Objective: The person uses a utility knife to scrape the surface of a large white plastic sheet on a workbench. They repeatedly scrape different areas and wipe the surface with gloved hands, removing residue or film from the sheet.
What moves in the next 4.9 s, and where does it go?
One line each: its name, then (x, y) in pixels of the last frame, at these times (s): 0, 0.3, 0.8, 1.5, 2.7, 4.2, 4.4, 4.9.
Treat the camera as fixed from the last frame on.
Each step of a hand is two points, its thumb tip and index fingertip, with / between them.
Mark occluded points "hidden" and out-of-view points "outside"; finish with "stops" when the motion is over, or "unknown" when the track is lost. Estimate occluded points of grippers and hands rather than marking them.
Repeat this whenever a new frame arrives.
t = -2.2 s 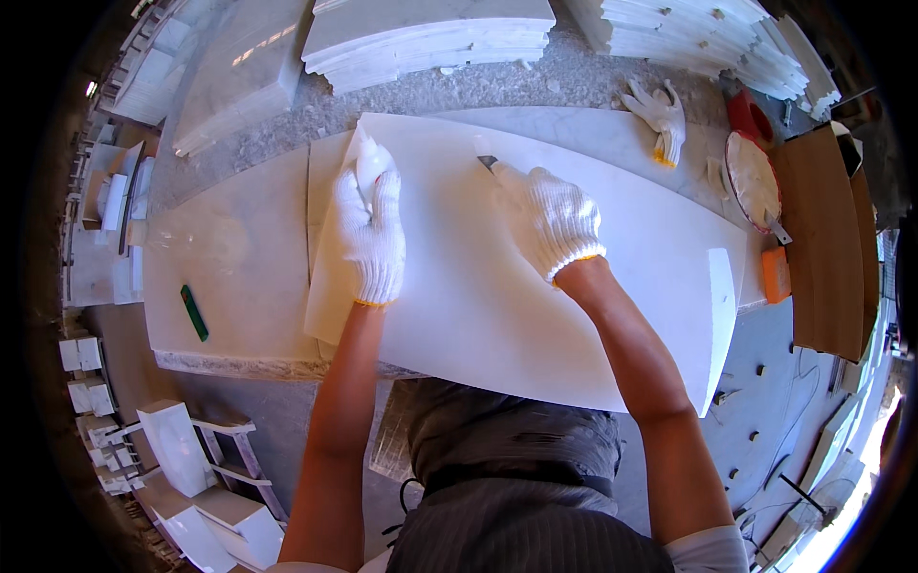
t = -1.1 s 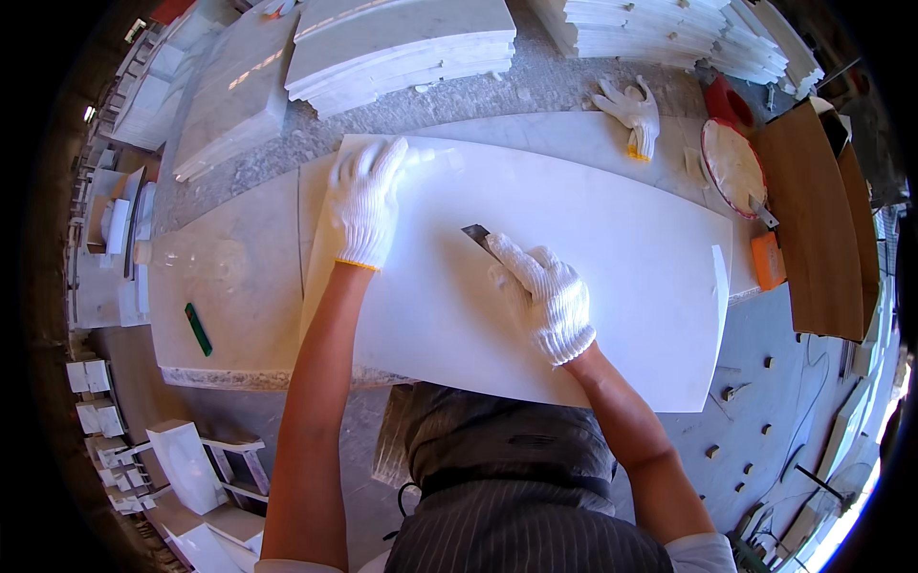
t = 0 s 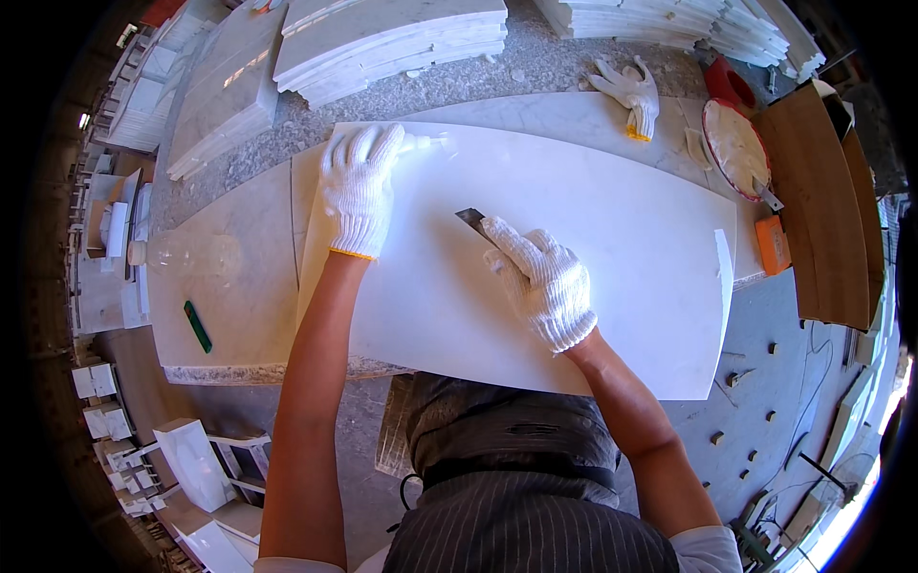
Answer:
metal scraper blade: (473, 221) (473, 221) (475, 222) (516, 232) (545, 317) (519, 149) stops
small white glue bottle with red label: (394, 145) (395, 144) (391, 146) (287, 189) (256, 213) stops
left hand: (385, 158)/(396, 128) (386, 157)/(397, 129) (386, 158)/(389, 129) (302, 191)/(288, 186) (468, 220)/(443, 163) (424, 179)/(405, 149) stops
right hand: (496, 261)/(493, 221) (494, 259)/(493, 222) (495, 257)/(494, 222) (532, 265)/(537, 217) (551, 337)/(548, 316) (546, 179)/(548, 151) (537, 177)/(537, 148) (529, 186)/(532, 153)

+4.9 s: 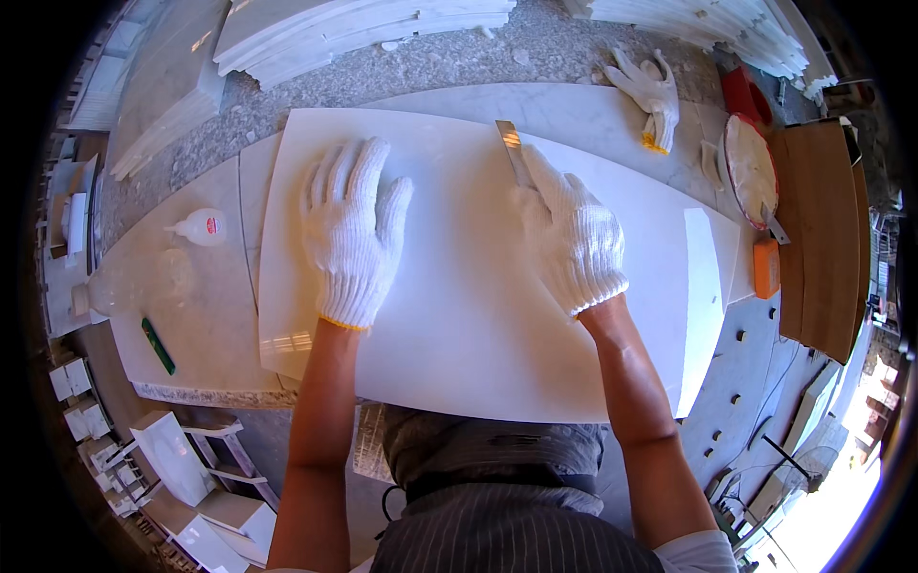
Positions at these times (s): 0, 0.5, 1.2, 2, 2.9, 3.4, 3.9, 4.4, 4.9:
metal scraper blade: (515, 153) (518, 156) (502, 141) (535, 130) (415, 175) (406, 214) (521, 58) (474, 80) (560, 72)
left hand: (400, 182)/(378, 142) (406, 183)/(385, 140) (407, 189)/(390, 142) (406, 184)/(386, 143) (407, 213)/(380, 162) (421, 230)/(413, 211) (330, 177)/(347, 172) (420, 188)/(389, 139) (485, 261)/(504, 210)
right hand: (530, 198)/(535, 156) (519, 200)/(531, 149) (479, 217)/(504, 155) (537, 169)/(553, 133) (438, 237)/(442, 205) (463, 248)/(453, 223) (518, 110)/(519, 103) (503, 111)/(500, 104) (573, 119)/(569, 96)

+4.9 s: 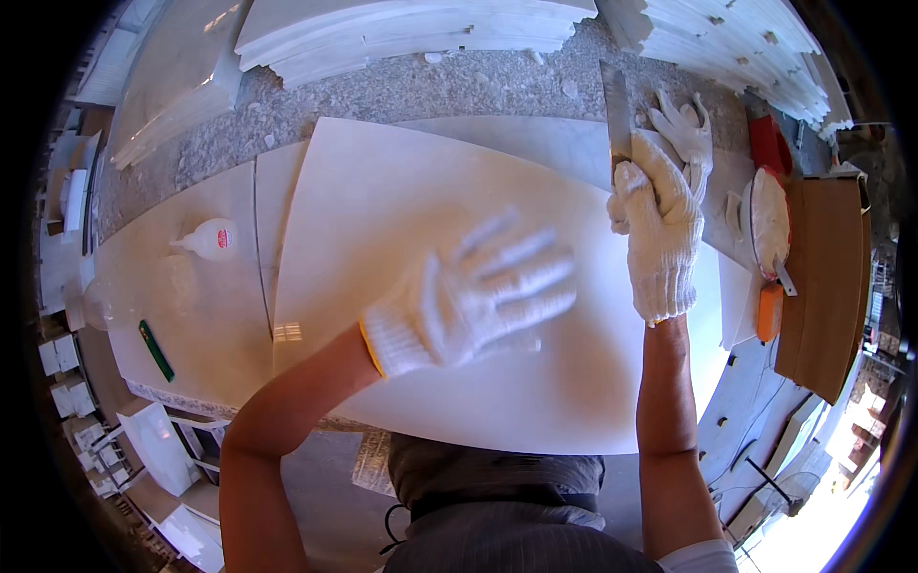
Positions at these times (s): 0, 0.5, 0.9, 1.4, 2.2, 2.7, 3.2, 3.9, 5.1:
metal scraper blade: (618, 117) (574, 133) (517, 150) (474, 143) (464, 143) (467, 141) (447, 159) (473, 160) (513, 172)
left hand: (522, 304)/(549, 257) (465, 184)/(458, 134) (409, 178)/(392, 134) (395, 158)/(378, 120) (387, 153)/(374, 117) (379, 146)/(368, 112) (376, 148)/(365, 114) (374, 147)/(360, 115) (369, 144)/(357, 106)
right hand: (626, 170)/(622, 143) (597, 191)/(595, 157) (553, 184)/(549, 152) (510, 176)/(502, 140) (494, 186)/(483, 146) (502, 175)/(486, 146) (504, 181)/(483, 149) (527, 177)/(503, 150) (562, 200)/(538, 172)

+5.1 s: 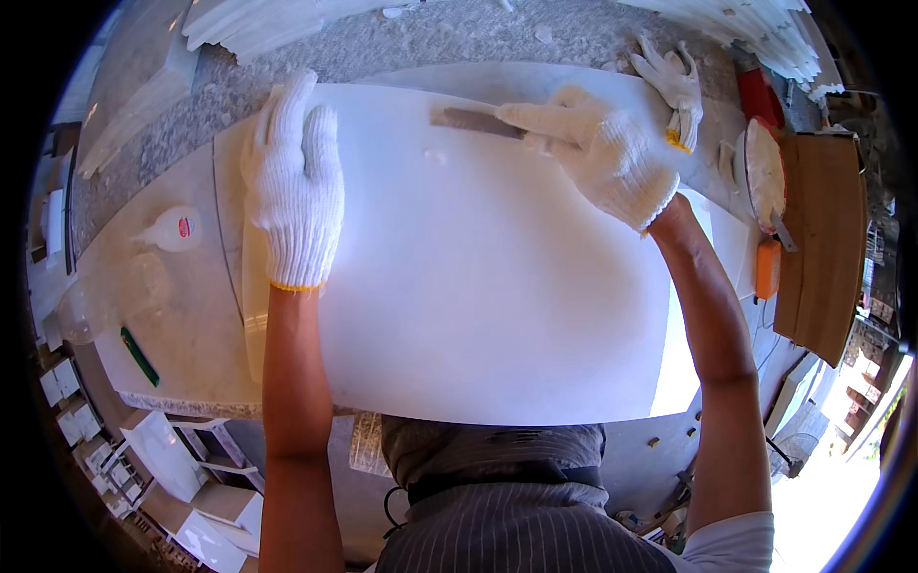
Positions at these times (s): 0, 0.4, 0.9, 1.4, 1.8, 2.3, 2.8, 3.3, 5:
metal scraper blade: (479, 122) (483, 144) (496, 119) (510, 190) (556, 351) (550, 359) (553, 341) (594, 254) (483, 349)
left hand: (318, 110)/(304, 73) (317, 112)/(303, 75) (315, 110)/(301, 75) (333, 121)/(317, 80) (461, 175)/(467, 122) (502, 165)/(496, 111) (512, 148)/(502, 110) (456, 146)/(441, 104) (524, 347)/(522, 331)
right hand: (535, 148)/(507, 120) (538, 162)/(515, 135) (549, 151)/(523, 120) (567, 221)/(551, 179) (576, 367)/(576, 338) (569, 362)/(573, 343) (567, 349)/(570, 334) (609, 297)/(612, 276) (528, 380)/(531, 327)

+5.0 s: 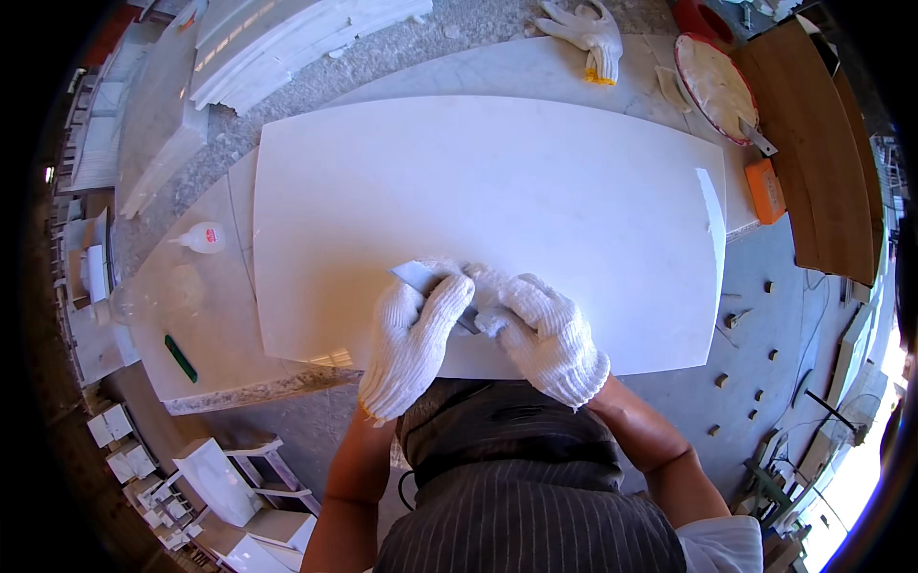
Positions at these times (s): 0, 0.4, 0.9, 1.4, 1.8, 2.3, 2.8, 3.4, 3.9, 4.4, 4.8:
metal scraper blade: (433, 294) (469, 292) (556, 256) (548, 279) (558, 275) (581, 294) (582, 263) (581, 258) (569, 256) (559, 246) (595, 252)
small folded piece of sandpaper: (670, 87) (670, 87) (670, 87) (670, 87) (670, 87) (532, 72) (361, 95) (397, 88) (487, 99) (515, 31) (534, 57)
left hand: (465, 284)/(467, 274) (494, 305)/(486, 298) (473, 160)/(451, 112) (478, 151)/(462, 121) (667, 134)/(659, 101) (676, 122)/(679, 108) (385, 128)/(377, 114) (415, 117)/(413, 107) (498, 132)/(500, 121) (507, 65)/(505, 51) (513, 129)/(502, 87)
right hand: (487, 325)/(482, 273) (510, 322)/(491, 283) (569, 283)/(565, 260) (557, 294)/(557, 265) (570, 293)/(572, 265) (568, 305)/(576, 273) (575, 290)/(576, 263) (573, 285)/(577, 259) (567, 284)/(575, 255) (565, 282)/(568, 254) (579, 281)/(579, 263)

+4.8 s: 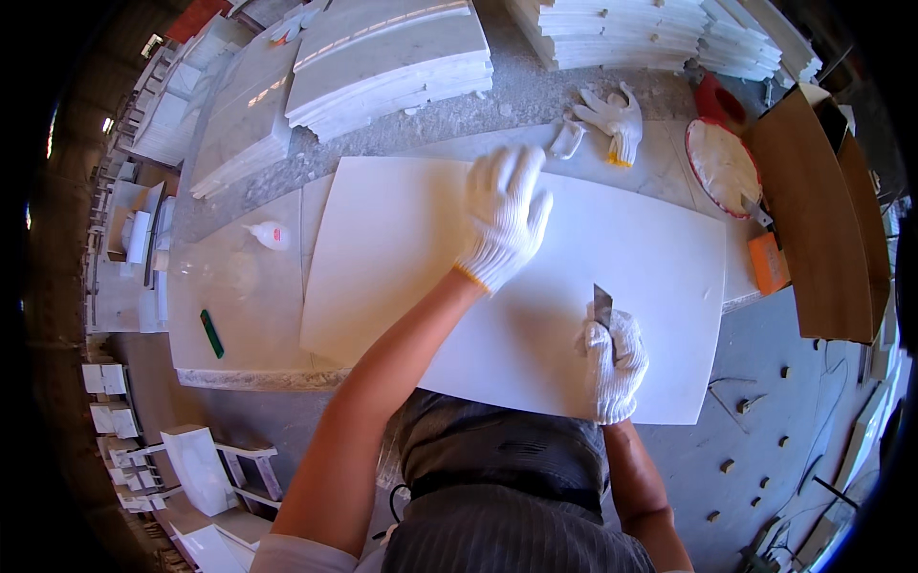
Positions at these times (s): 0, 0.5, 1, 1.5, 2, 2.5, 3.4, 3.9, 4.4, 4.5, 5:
metal scraper blade: (602, 308) (613, 298) (642, 293) (635, 290) (631, 288) (634, 286) (628, 288) (631, 289) (636, 280) stops
left hand: (546, 197)/(541, 162) (415, 205)/(394, 166) (447, 309)/(439, 268) (499, 339)/(495, 292) (527, 389)/(535, 366) (388, 303)/(391, 285) (387, 169)/(368, 139) (515, 404)/(530, 361) (398, 361)/(368, 318) (424, 353)/(400, 309) (360, 344)/(334, 312)
right hand: (585, 331)/(588, 316) (597, 322)/(594, 313) (624, 318)/(615, 302) (620, 312)/(611, 301) (616, 312)/(610, 299) (618, 312)/(612, 295) (611, 310)/(606, 297) (612, 311)/(608, 295) stops

